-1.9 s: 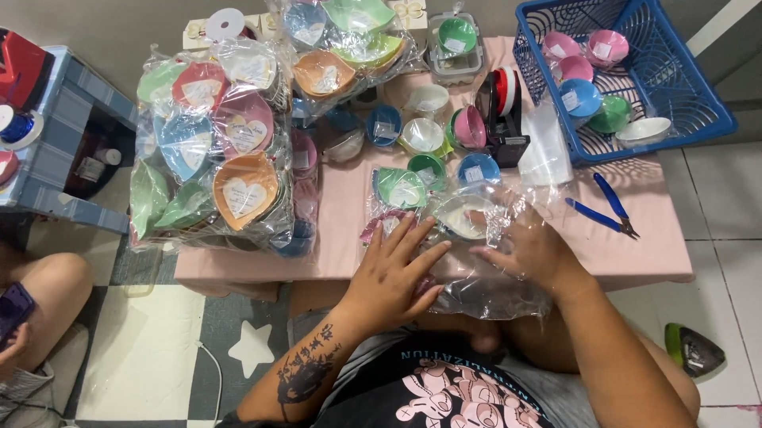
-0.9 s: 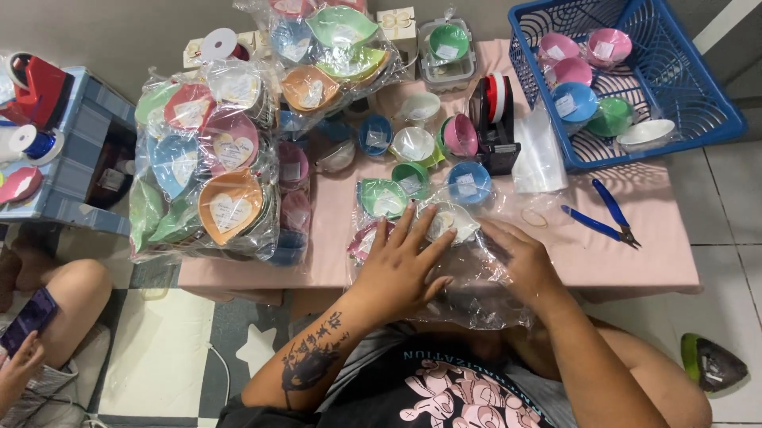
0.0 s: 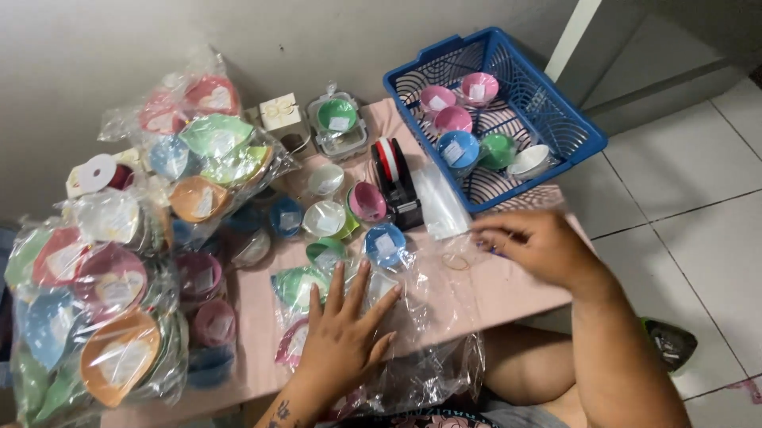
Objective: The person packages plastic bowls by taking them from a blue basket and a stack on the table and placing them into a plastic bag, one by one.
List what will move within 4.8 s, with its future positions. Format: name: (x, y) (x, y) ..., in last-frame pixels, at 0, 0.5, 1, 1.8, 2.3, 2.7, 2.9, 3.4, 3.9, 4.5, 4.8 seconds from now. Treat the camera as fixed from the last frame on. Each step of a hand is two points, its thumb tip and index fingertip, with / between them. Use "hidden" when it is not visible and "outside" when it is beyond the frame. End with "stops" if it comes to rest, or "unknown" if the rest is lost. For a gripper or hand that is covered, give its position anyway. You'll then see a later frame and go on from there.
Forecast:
clear plastic bag with bowls: (375, 333) (369, 319) (369, 318) (369, 316) (368, 316) (365, 323) (366, 330) (360, 342) (365, 338) (366, 328) (358, 340)
bowl stack with blue top bowl: (457, 149) (454, 143) (464, 157) (461, 110) (452, 120) (483, 110) (491, 159) (472, 307) (419, 330) (423, 309) (418, 314)
white leaf-shaped bowl: (375, 289) (376, 285) (377, 283) (374, 276) (369, 277) (363, 290) (362, 296) (361, 319) (343, 330) (356, 300) (332, 321)
left hand: (396, 334)/(396, 284) (398, 355)/(398, 286) (395, 355)/(399, 291) (394, 346)/(400, 284) (394, 340)/(400, 286) (394, 338)/(395, 286) (389, 338)/(394, 286) (383, 332)/(382, 281) (371, 374)/(357, 321) (367, 313)/(353, 268) (361, 356)/(339, 317)
right hand: (483, 244)/(472, 225) (462, 161)/(452, 143) (479, 189)/(471, 163) (466, 145)/(470, 113) (461, 149)/(458, 113) (488, 150)/(496, 100) (496, 201)/(506, 144) (491, 334)/(471, 293) (438, 351)/(418, 320) (448, 337)/(426, 299) (447, 328)/(430, 309)

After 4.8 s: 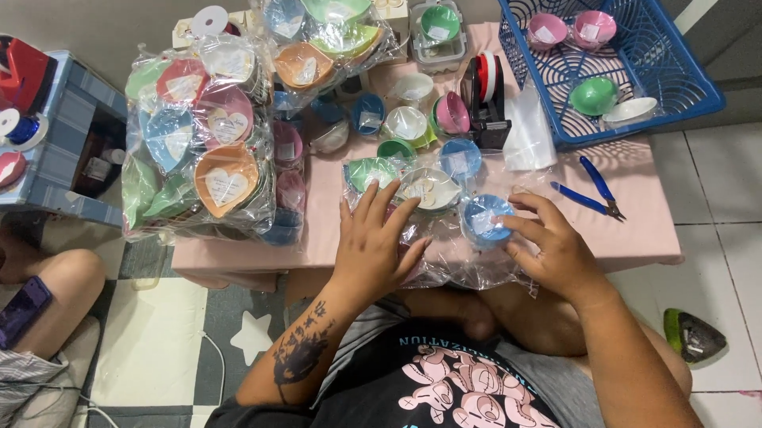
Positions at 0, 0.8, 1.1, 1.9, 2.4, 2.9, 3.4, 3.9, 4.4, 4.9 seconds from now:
bowl stack with blue top bowl: (487, 220) (482, 226) (495, 228) (471, 234) (456, 235) (447, 227) (444, 223) (439, 224) (442, 225) (431, 233)
left hand: (428, 241)/(416, 201) (429, 269)/(420, 222) (446, 290)/(451, 247) (457, 262)/(461, 236) (459, 265)/(467, 243) (459, 269)/(465, 228) (453, 264)/(464, 230) (440, 278)/(443, 225) (443, 275)/(439, 218) (442, 270)/(438, 216)
right hand: (508, 243)/(497, 220) (483, 250)/(497, 232) (523, 232)/(506, 229) (511, 247)/(492, 209) (472, 241)/(469, 229) (490, 221)/(474, 219) (481, 231)/(472, 220) (480, 224)/(467, 216) (471, 229)/(470, 211) (470, 227)/(462, 220)

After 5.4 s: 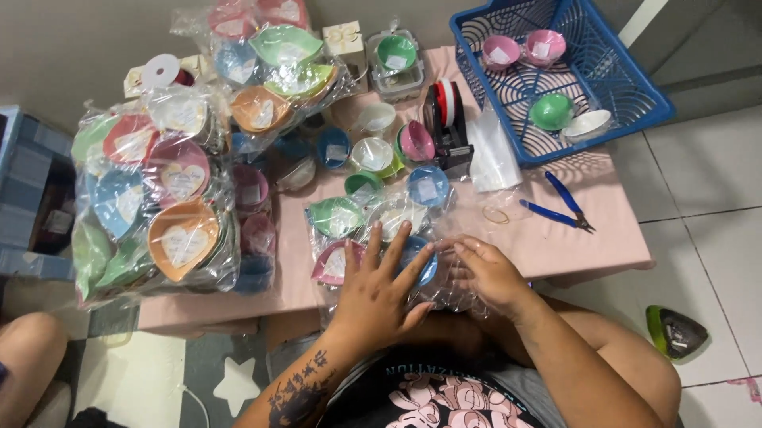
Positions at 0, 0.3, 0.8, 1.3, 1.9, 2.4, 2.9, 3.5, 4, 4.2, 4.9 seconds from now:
round green bowl: (551, 112) (551, 112) (549, 109) (588, 96) (570, 121) (559, 169) (502, 225) (465, 262) (453, 282) stops
round white bowl: (587, 125) (587, 125) (587, 125) (587, 125) (564, 152) (537, 183) (493, 248) hidden hidden hidden hidden
left hand: (432, 306)/(432, 245) (431, 303)/(430, 242) (435, 307)/(427, 248) (439, 309)/(426, 246) (429, 298)/(430, 238) (436, 298)/(430, 237) (424, 317)/(434, 287) (415, 312)/(422, 291) (421, 315)/(424, 300) (424, 323)/(430, 308) (474, 317)/(469, 304)
right hand: (459, 246)/(444, 243) (490, 229)/(474, 230) (543, 131)/(540, 91) (576, 120)/(588, 95) (570, 126)/(579, 102) (551, 178)/(560, 132) (506, 235)/(529, 215) (478, 265)/(472, 241) (467, 275)/(464, 259) (473, 269)/(464, 263) (478, 280)/(479, 275)

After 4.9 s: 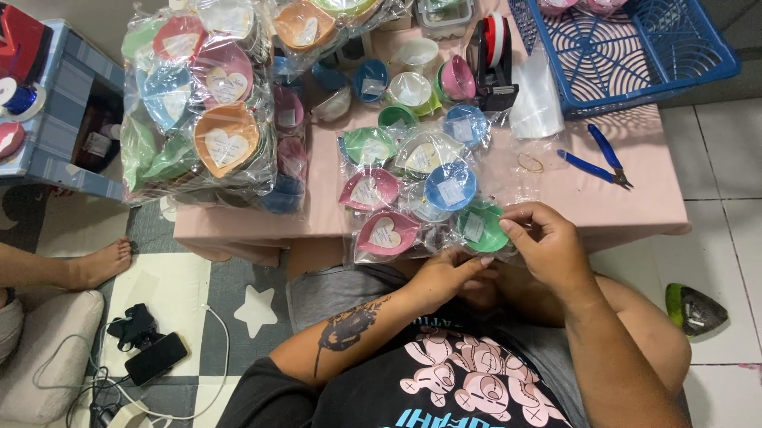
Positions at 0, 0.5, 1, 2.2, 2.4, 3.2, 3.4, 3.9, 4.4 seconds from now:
bowl stack with blue top bowl: (450, 187) (450, 187) (450, 187) (435, 198) (432, 199) (440, 194) (439, 190) (455, 192) (449, 192)
round green bowl: (482, 226) (484, 229) (477, 237) (470, 231) (477, 228) (482, 224) (478, 226) (504, 180) (499, 172)
left hand: (496, 257)/(491, 249) (521, 251)/(500, 272) (510, 304)/(505, 276) (431, 236)/(427, 188) (428, 234)/(432, 200) (430, 235)/(436, 192) (428, 223)/(437, 188) (437, 242)/(444, 214) (427, 251)/(439, 255)
right hand: (505, 222)/(506, 217) (492, 225)/(503, 205) (496, 216)/(498, 218) (466, 200)/(459, 191) (489, 195)/(467, 184) (477, 218)/(470, 198) (480, 211)/(475, 197) (530, 178)/(527, 171) (476, 215)/(464, 182)

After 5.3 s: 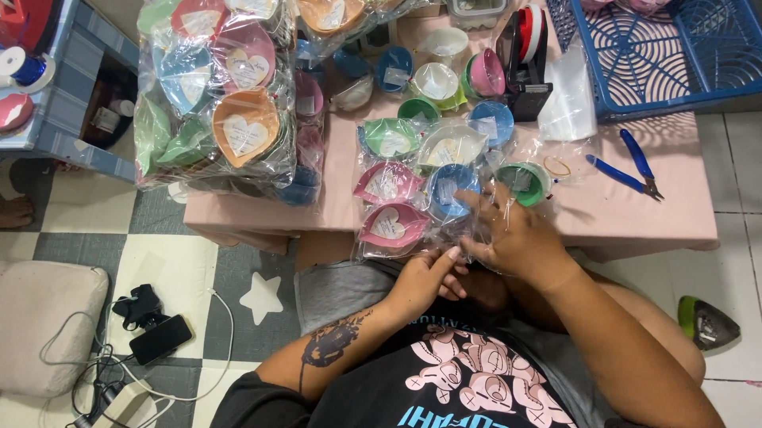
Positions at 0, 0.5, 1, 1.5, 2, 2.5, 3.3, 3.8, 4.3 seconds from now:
round green bowl: (519, 183) (519, 183) (519, 183) (519, 183) (519, 183) (531, 179) (501, 246) (496, 244) (499, 228)
left hand: (456, 250)/(466, 262) (450, 230)/(463, 253) (447, 245)/(462, 264) (449, 249)/(463, 268) (443, 251)/(460, 269) (453, 254)/(466, 266) (456, 250)/(468, 264) stops
right hand: (462, 244)/(461, 187) (469, 235)/(462, 199) (462, 202)/(450, 189) (461, 206)/(449, 189) (463, 221)/(463, 197) (539, 204)/(542, 180) (534, 249)/(520, 241) (524, 241)/(512, 243) (530, 226)/(520, 221)

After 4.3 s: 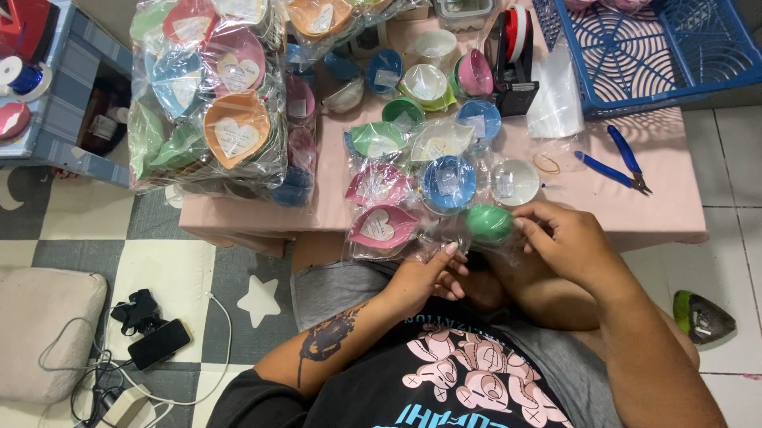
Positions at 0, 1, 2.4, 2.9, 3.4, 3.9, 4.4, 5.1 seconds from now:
round green bowl: (489, 222) (463, 233) (451, 239) (457, 245) (456, 238) (451, 236) (436, 239) (441, 242)
left hand: (453, 244)/(465, 259) (490, 270)/(495, 279) (434, 243)/(442, 237) (446, 241)/(452, 237) (446, 243)/(447, 235) (448, 245)/(451, 230) (443, 243)/(448, 229) (443, 252)/(453, 241)
right hand: (520, 220)/(511, 216) (487, 249)/(482, 240) (468, 242)/(479, 214) (467, 255)/(452, 242) (464, 248)/(470, 229) (473, 230)/(475, 215) (470, 234)/(464, 217) (548, 183)/(554, 174)

